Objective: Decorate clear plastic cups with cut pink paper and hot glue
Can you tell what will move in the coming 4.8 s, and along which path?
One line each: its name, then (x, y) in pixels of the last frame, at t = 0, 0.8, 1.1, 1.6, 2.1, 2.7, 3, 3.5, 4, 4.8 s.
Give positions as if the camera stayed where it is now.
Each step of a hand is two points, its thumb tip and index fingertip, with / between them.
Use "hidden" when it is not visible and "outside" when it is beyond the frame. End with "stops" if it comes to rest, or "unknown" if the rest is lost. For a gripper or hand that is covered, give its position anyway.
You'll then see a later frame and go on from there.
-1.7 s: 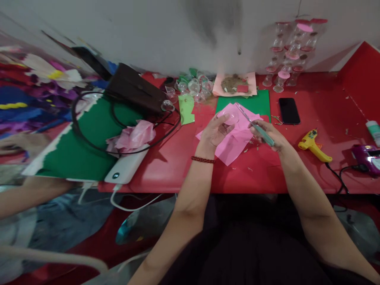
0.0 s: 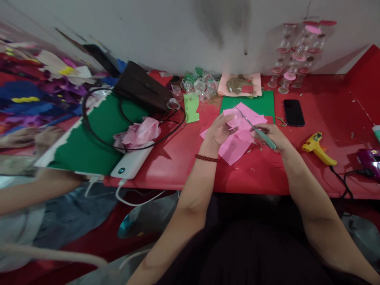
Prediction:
left hand: (235, 115)/(232, 113) (232, 112)/(231, 112) (237, 115)/(235, 114) (238, 114)/(236, 114) (237, 115)/(235, 115) (235, 115)/(230, 115) (233, 113)/(230, 114) (239, 117)/(235, 116) (241, 118)/(238, 118) (237, 117)/(231, 117)

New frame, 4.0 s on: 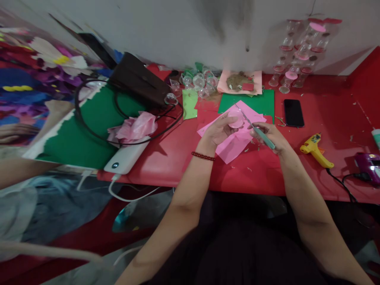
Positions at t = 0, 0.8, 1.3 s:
left hand: (239, 117)/(236, 116) (235, 115)/(230, 115) (232, 112)/(229, 112)

